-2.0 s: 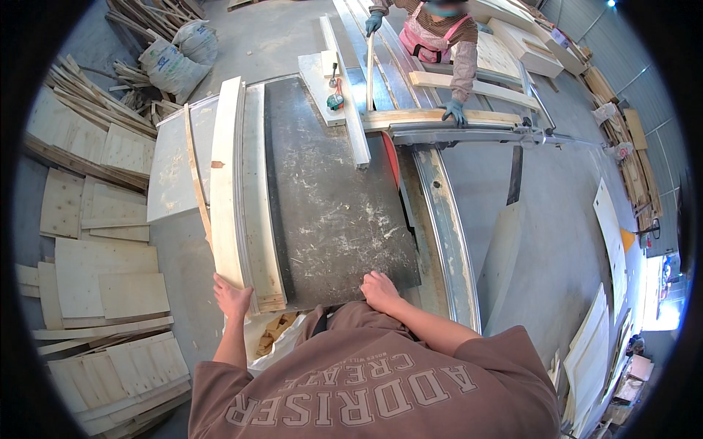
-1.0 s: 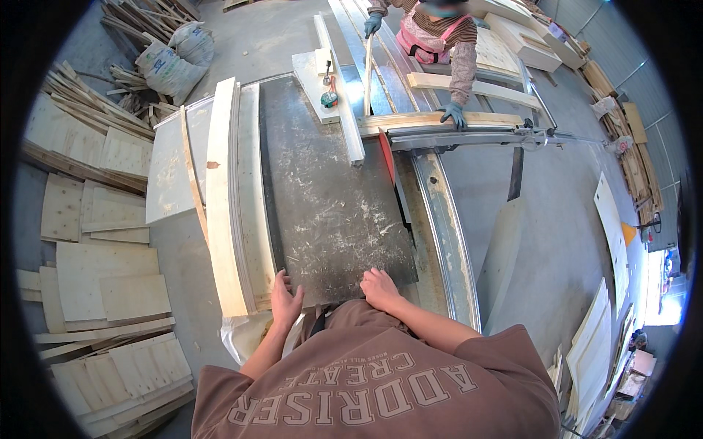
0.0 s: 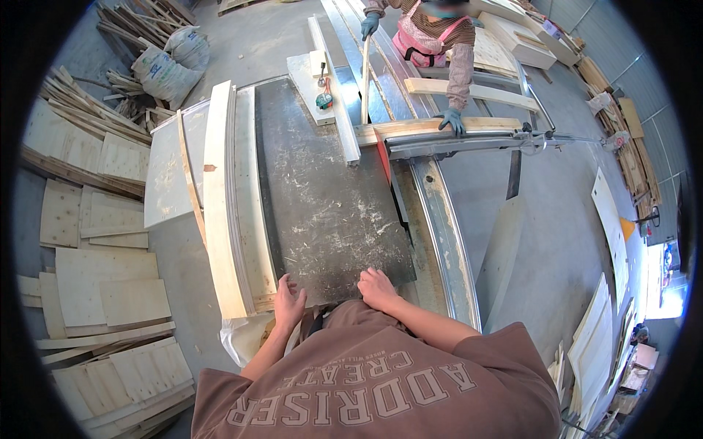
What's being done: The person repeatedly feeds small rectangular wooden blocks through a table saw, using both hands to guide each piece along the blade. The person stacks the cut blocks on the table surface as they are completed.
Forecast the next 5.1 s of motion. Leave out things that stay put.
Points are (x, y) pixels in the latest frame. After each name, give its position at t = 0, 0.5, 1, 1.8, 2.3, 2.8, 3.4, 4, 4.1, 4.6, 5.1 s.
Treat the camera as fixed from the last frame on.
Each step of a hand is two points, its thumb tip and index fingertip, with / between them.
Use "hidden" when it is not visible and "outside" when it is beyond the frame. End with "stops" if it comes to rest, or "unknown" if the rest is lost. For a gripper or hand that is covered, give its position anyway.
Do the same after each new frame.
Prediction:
small wooden block: hidden hidden (377, 212) (329, 271) stops
left hand: (304, 292)/(288, 275) (303, 292)/(288, 276) (300, 297)/(284, 281) (311, 295)/(294, 281) (328, 295)/(315, 278) (351, 300)/(341, 275) (351, 300)/(343, 274) (350, 298)/(343, 273) (350, 297)/(343, 273) (337, 290)/(324, 272) (331, 290)/(317, 270)
right hand: (363, 289)/(364, 292) (361, 289)/(364, 291) (368, 260)/(363, 247) (343, 278)/(328, 253) (346, 296)/(335, 271) (353, 289)/(344, 277) (355, 293)/(345, 277) (356, 293)/(345, 275) (356, 293)/(346, 275) (351, 285)/(347, 270) (367, 241)/(364, 230)

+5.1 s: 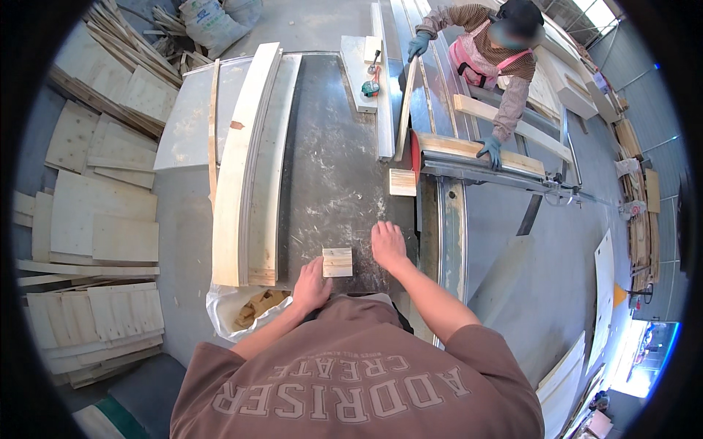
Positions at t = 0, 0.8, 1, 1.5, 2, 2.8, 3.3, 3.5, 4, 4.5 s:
small wooden block: (402, 182) (359, 226) (327, 263) (338, 264) (341, 262) (337, 262) (339, 262) (344, 259) stops
left hand: (330, 281)/(321, 257) (330, 279)/(319, 256) (334, 277)/(322, 251) (332, 280)/(333, 246) (339, 281)/(325, 242) (328, 281)/(333, 248) (332, 282)/(332, 244) (334, 284)/(330, 247) (332, 280)/(334, 243) (337, 278)/(340, 245)
right hand: (377, 241)/(378, 229) (368, 236)/(363, 208) (341, 272)/(332, 243) (353, 275)/(349, 244) (342, 278)/(354, 254) (353, 275)/(348, 250) (351, 277)/(352, 242) (355, 272)/(361, 239) (358, 262)/(362, 256) (398, 199)/(397, 179)

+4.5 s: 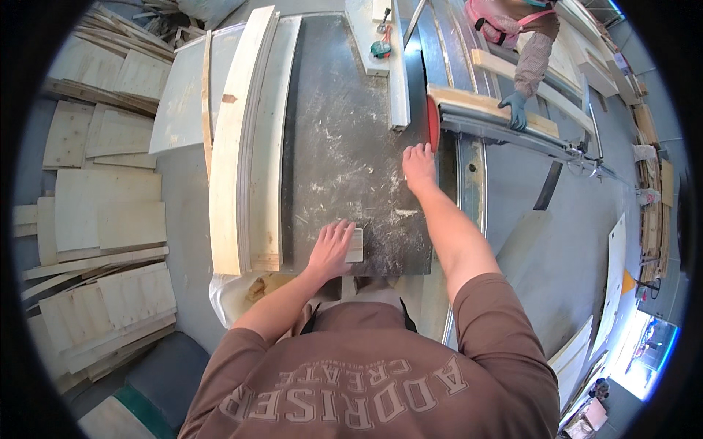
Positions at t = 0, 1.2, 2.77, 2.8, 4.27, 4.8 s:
small wooden block: hidden hidden hidden hidden (376, 202) (336, 244)
left hand: (347, 258)/(349, 223) (343, 262)/(334, 235) (341, 259)/(331, 222) (342, 260)/(329, 223) (325, 257)/(310, 240) (338, 254)/(340, 244)
right hand: (413, 169)/(411, 146) (362, 265)/(361, 221) (360, 258)/(359, 221) (358, 256)/(362, 220) (389, 220)/(386, 183) (353, 258)/(343, 228)

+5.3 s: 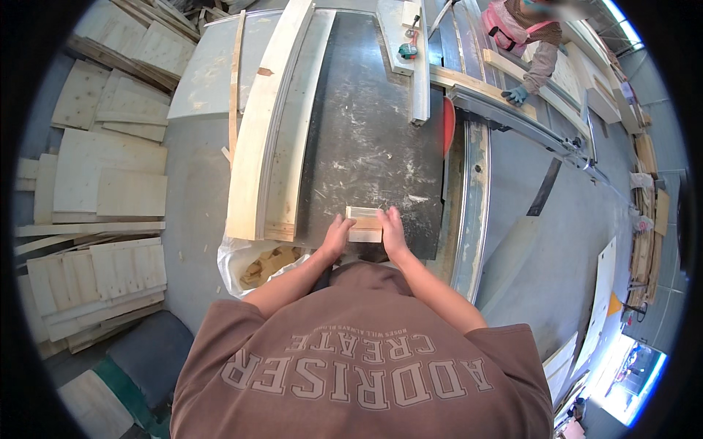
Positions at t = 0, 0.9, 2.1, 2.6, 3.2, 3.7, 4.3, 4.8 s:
small wooden block: hidden hidden hidden (434, 137) (410, 157) (388, 177) (358, 218) (365, 218)
left hand: (350, 222)/(348, 220) (358, 221)/(343, 211) (350, 242)/(355, 211) (351, 243)/(355, 207) (345, 250)/(324, 210) (339, 242)/(322, 214) (352, 231)/(349, 223) (362, 234)/(342, 206)
right hand: (374, 213)/(372, 210) (374, 212)/(373, 211) (375, 240)/(374, 212) (372, 238)/(375, 208) (421, 150)/(422, 132) (397, 196)/(393, 160) (362, 230)/(371, 190) (367, 235)/(384, 207)

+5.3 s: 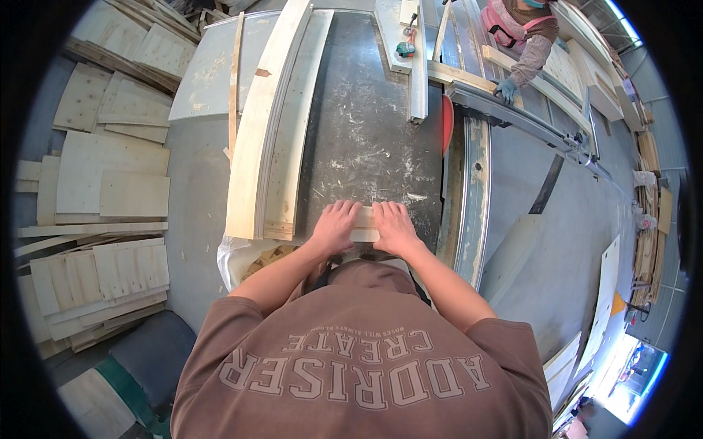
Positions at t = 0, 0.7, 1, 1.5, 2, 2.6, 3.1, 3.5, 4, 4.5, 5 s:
small wooden block: hidden hidden hidden hidden hidden (433, 153) (407, 169) (384, 184) (349, 219) (362, 223) (361, 227)
left hand: (349, 239)/(358, 205) (348, 243)/(359, 206) (347, 242)/(358, 206) (347, 243)/(358, 207) (347, 244)/(357, 207) (348, 245)/(355, 205) (340, 254)/(319, 213) (341, 240)/(323, 212) (350, 231)/(349, 211) (362, 235)/(349, 205) (350, 237)/(359, 203)
right hand: (378, 240)/(378, 208) (377, 242)/(377, 214) (376, 243)/(377, 214) (376, 242)/(377, 216) (376, 243)/(376, 216) (373, 219)/(386, 197) (421, 155)/(422, 131) (394, 202)/(390, 163) (358, 237)/(358, 195) (370, 214)/(383, 206) (376, 240)/(374, 206)

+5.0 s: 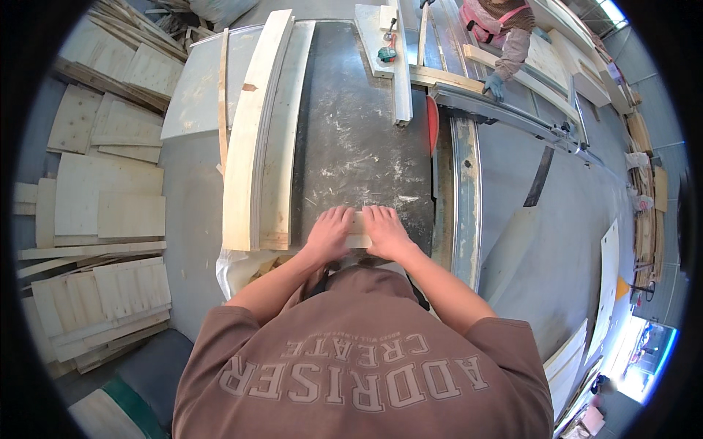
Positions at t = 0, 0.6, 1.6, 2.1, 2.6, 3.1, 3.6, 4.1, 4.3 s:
small wooden block: hidden hidden hidden (422, 141) (397, 174) (365, 217) (358, 227) stops
left hand: (347, 244)/(352, 210) (346, 247)/(351, 212) (346, 250)/(351, 215) (348, 249)/(332, 205) (331, 256)/(309, 222) (334, 240)/(325, 221) (348, 236)/(343, 223) (359, 237)/(354, 224) (359, 243)/(343, 225)
right hand: (372, 245)/(367, 211) (369, 246)/(368, 216) (368, 249)/(367, 219) (377, 205)/(388, 189) (414, 178)/(413, 155) (377, 237)/(372, 197) (360, 230)/(382, 199) (362, 222)/(355, 221) (358, 230)/(366, 217)

